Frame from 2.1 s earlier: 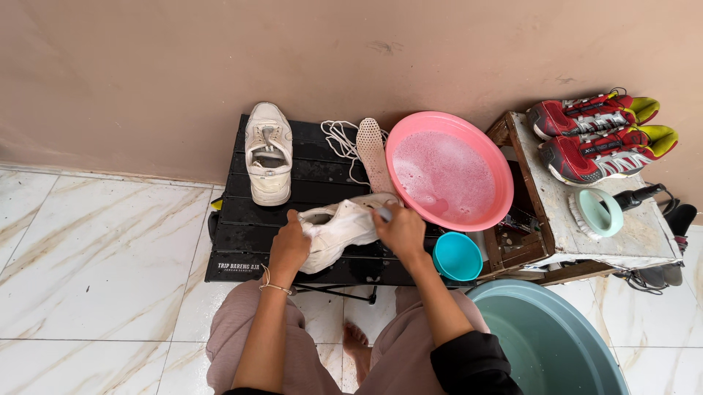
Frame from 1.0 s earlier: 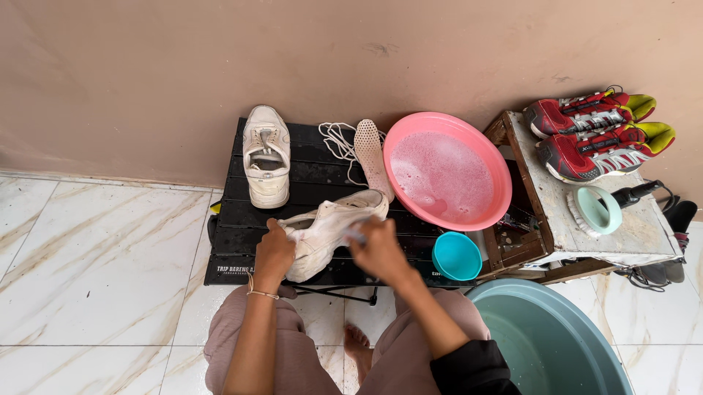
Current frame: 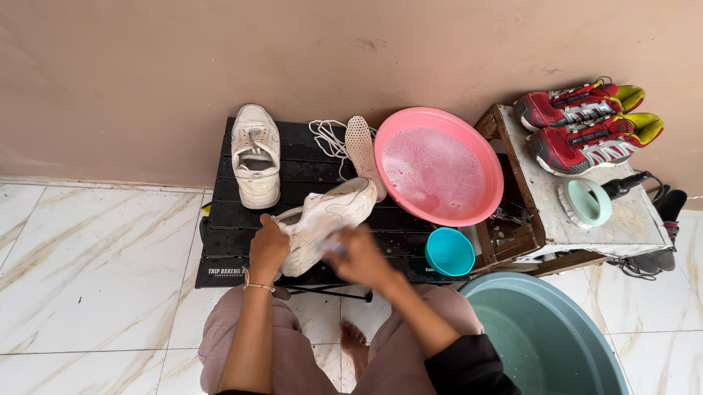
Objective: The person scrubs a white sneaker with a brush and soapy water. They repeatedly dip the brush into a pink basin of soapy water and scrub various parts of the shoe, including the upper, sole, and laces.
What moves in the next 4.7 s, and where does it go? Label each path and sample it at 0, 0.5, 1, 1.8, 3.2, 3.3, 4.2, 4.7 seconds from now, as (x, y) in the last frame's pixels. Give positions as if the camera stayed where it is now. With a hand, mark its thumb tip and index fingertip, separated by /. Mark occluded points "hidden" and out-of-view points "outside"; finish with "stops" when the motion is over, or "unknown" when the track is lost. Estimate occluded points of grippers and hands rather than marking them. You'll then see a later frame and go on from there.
white sneaker: (322, 222) (321, 218) (323, 216) (321, 243) (323, 246) (322, 246) (327, 235) (319, 236)
grey-blue scrub brush: (334, 244) (339, 239) (361, 212) (360, 223) (359, 244) (371, 234) (385, 215) (337, 246)
left hand: (279, 235)/(262, 216) (278, 232)/(263, 211) (282, 234)/(270, 214) (282, 251)/(277, 217) (338, 249)/(331, 241) (338, 252)/(330, 245) (324, 229)/(324, 217) (321, 241)/(312, 229)
right hand: (320, 257)/(318, 246) (326, 245)/(327, 240) (352, 218)/(356, 213) (349, 222)/(358, 221) (347, 253)/(357, 242) (360, 236)/(372, 227) (379, 212)/(382, 204) (325, 253)/(336, 245)

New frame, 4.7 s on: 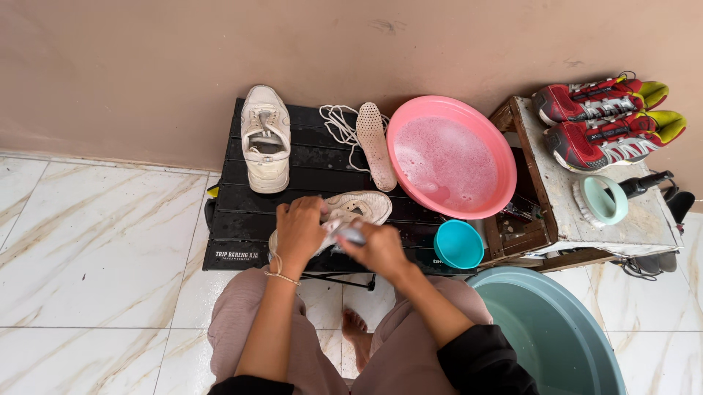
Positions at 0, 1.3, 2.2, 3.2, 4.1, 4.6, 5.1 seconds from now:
grey-blue scrub brush: (348, 233) (354, 208) (362, 226) (343, 224) (381, 205) (346, 223) (336, 241)
left hand: (331, 227)/(323, 215) (318, 222)/(323, 218) stops
right hand: (336, 240)/(347, 232) (347, 213)/(356, 204) (356, 234)/(365, 225) (335, 234)/(338, 228) (371, 205)/(380, 200) (338, 234)/(336, 228) (326, 253)/(331, 247)

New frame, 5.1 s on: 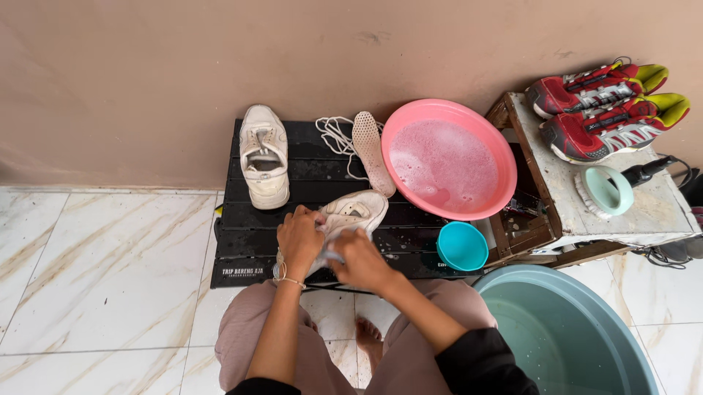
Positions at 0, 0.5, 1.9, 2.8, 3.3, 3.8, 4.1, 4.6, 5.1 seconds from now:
white sneaker: (333, 228) (337, 231) (344, 228) (334, 225) (333, 224) (333, 226) (333, 223) (332, 229) (333, 245)
grey-blue scrub brush: (334, 252) (369, 218) (339, 257) (371, 201) (349, 219) (351, 236) (366, 201) (391, 203) (390, 217)
left hand: (319, 231)/(322, 226) (331, 255)/(320, 215) (316, 240)/(305, 246) (304, 224)/(300, 234) (301, 224)/(299, 233) (299, 226)/(294, 235) (298, 228)/(296, 236) (292, 234)/(283, 236) (339, 243)/(337, 223)
right hand: (326, 265)/(330, 259) (363, 215)/(372, 209) (332, 265)/(339, 255) (358, 203)/(373, 197) (336, 229)/(351, 222) (340, 239)/(351, 231) (353, 203)/(370, 203) (387, 183)/(396, 188) (382, 204)/(391, 204)

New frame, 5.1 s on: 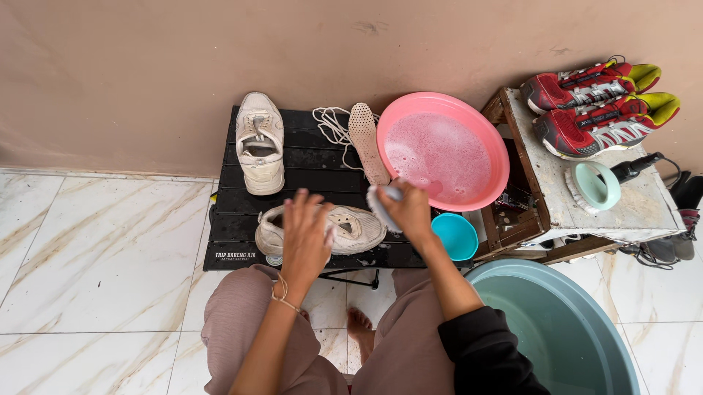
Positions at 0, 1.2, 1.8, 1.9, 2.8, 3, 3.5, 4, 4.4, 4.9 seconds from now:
grey-blue scrub brush: (384, 205) (376, 222) (368, 228) (381, 211) (375, 209) (370, 212) (360, 228) (398, 219) (378, 229) (401, 214)
right hand: (377, 192)/(386, 193) (365, 230)/(374, 219) (360, 238)/(369, 227) (374, 216)/(384, 207) (370, 214)/(379, 207) (366, 222)/(375, 214) (354, 232)/(362, 225) (387, 209)/(392, 207) (368, 239)/(369, 234) (383, 223)/(387, 219)

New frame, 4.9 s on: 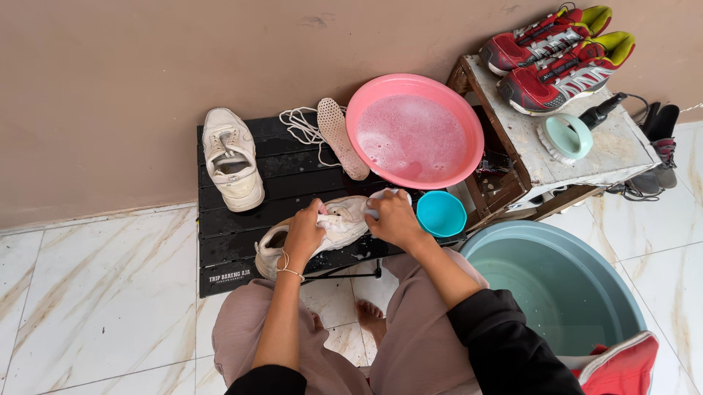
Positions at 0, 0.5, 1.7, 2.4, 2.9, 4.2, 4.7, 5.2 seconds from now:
white sneaker: (325, 232) (319, 228) (311, 232) (305, 238) (299, 237) (300, 227) (296, 228) (292, 226)
grey-blue scrub brush: (382, 203) (354, 227) (375, 200) (356, 219) (357, 211) (358, 209) (344, 221) (375, 189)
left hand: (321, 226)/(324, 215) (321, 219)/(321, 208) (334, 227)/(334, 195) (332, 248)/(330, 212) (327, 251)/(321, 205) (323, 237)/(327, 217) (323, 238)/(326, 206) (345, 225)/(326, 190)
right hand: (366, 216)/(370, 210) (340, 247)/(340, 238) (370, 195)/(369, 190) (342, 224)/(351, 216) (348, 216)/(358, 206) (346, 211)/(358, 206) (334, 227)/(348, 223) (370, 182)/(373, 176)

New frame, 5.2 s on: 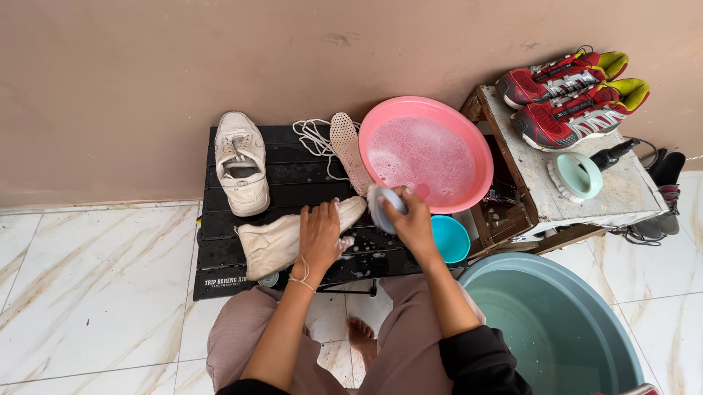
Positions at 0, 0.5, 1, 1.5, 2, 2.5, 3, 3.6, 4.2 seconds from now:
white sneaker: (297, 236) (301, 243) (300, 242) (302, 242) (301, 243) (325, 233) (332, 245) stops
grey-blue scrub brush: (384, 207) (376, 210) (367, 231) (378, 216) (388, 212) (382, 223) (383, 232) (374, 233) (375, 231)
left hand: (350, 240)/(335, 203) (344, 246)/(339, 219) (343, 248)/(341, 224) (344, 249)/(341, 223) (346, 249)/(345, 228) (360, 246)/(368, 239) (330, 238)/(319, 227) (330, 234)/(317, 219) (345, 282)/(335, 234)
right hand: (380, 200)/(384, 195) (366, 215)/(371, 210) (355, 242)/(361, 241) (367, 225)/(373, 223) (385, 204)/(388, 202) (371, 226)/(381, 220) (376, 235)/(385, 227) (369, 235)/(375, 226) (367, 235)/(375, 225)

